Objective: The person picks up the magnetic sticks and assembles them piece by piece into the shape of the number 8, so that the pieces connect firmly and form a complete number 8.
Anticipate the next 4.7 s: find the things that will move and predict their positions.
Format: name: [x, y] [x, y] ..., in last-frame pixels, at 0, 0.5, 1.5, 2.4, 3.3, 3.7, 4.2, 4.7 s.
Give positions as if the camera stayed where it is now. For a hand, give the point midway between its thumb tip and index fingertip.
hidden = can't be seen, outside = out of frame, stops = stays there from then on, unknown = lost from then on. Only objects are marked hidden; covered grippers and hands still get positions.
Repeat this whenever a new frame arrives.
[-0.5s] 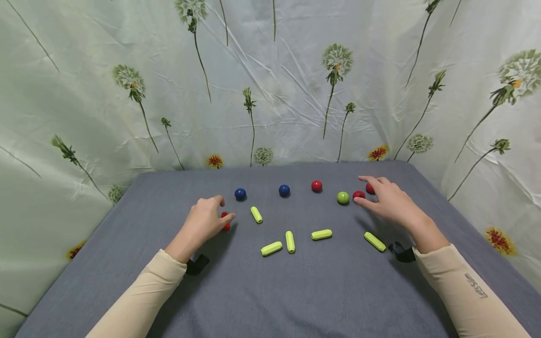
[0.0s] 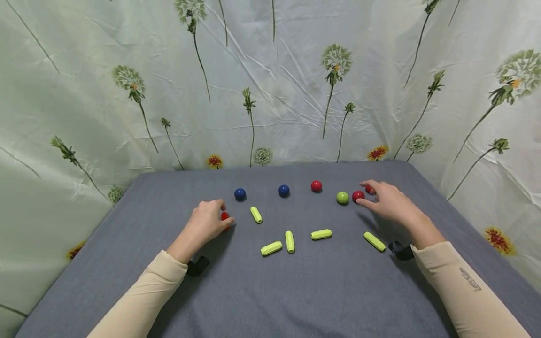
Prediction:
red magnetic stick: [225, 218] [225, 217] [230, 217] [246, 209] [276, 206] [286, 206] [293, 207] [298, 208]
red magnetic ball: [358, 196] [358, 196] [358, 197] [359, 197] [359, 197] [361, 197] [359, 196] [343, 200]
left hand: [226, 218] [227, 220] [228, 219] [245, 211] [275, 209] [285, 209] [292, 210] [296, 210]
right hand: [358, 193] [357, 196] [356, 198] [357, 197] [357, 198] [359, 197] [357, 197] [341, 202]

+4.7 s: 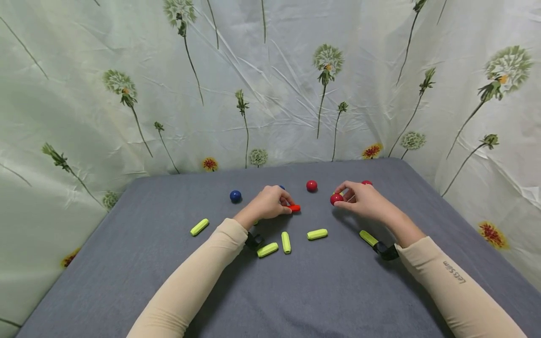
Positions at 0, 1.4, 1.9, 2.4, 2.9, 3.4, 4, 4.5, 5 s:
red magnetic ball: [336, 199] [317, 209] stops
left hand: [291, 211] [299, 212] [299, 212] [300, 211] [301, 211] [298, 212] [287, 206] [275, 197] [274, 192]
right hand: [335, 201] [314, 211] stops

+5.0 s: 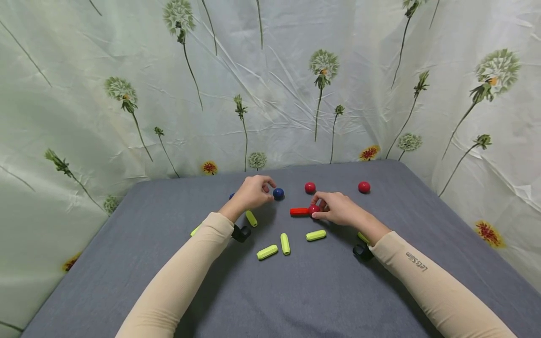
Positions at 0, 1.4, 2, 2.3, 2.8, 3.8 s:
blue magnetic ball: [278, 193] [279, 193] [278, 195] [275, 197] [274, 201] [278, 206]
left hand: [272, 194] [281, 194] [279, 196] [277, 197] [276, 203] [280, 208]

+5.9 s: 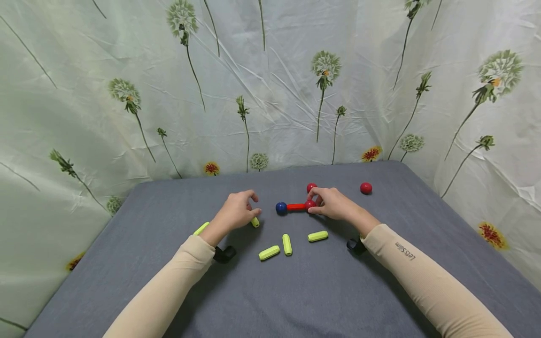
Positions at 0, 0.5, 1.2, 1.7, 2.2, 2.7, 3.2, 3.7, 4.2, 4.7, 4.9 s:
lime green magnetic stick: [254, 222] [254, 222] [255, 219] [255, 219] [256, 220] [258, 220] [267, 220] [275, 219] stops
left hand: [257, 208] [254, 211] [257, 217] [258, 218] [257, 218] [260, 218] [268, 218] [273, 216] stops
right hand: [307, 208] [307, 208] [307, 208] [307, 208] [307, 208] [304, 205] [297, 207] stops

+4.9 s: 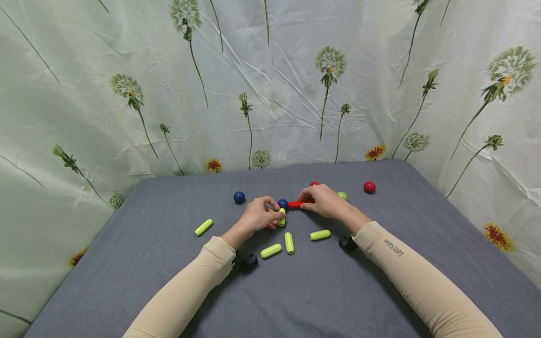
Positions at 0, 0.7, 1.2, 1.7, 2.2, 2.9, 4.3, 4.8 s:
lime green magnetic ball: [342, 196] [342, 196] [342, 196] [342, 196] [342, 196] [340, 198] [338, 202] [325, 207]
left hand: [280, 214] [278, 212] [280, 206] [282, 204] [282, 204] [283, 203] stops

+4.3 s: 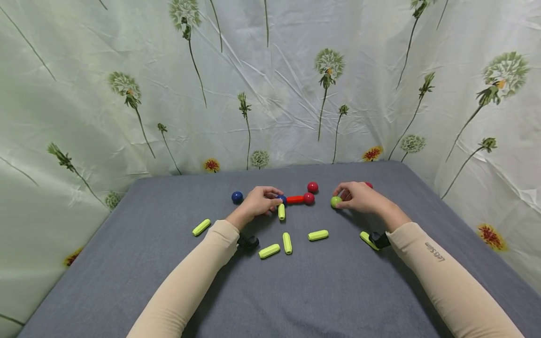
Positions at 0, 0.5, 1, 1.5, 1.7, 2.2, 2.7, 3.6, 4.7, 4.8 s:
lime green magnetic ball: [336, 202] [323, 207] [303, 217] [290, 224] [287, 224] stops
left hand: [281, 199] [280, 199] [281, 199] [280, 199] [280, 199] [280, 199] [281, 199] [280, 199] [281, 212] [282, 215]
right hand: [334, 203] [320, 209] [300, 220] [287, 226] [285, 226] [282, 226] [282, 226] [281, 225] [309, 225] [311, 227]

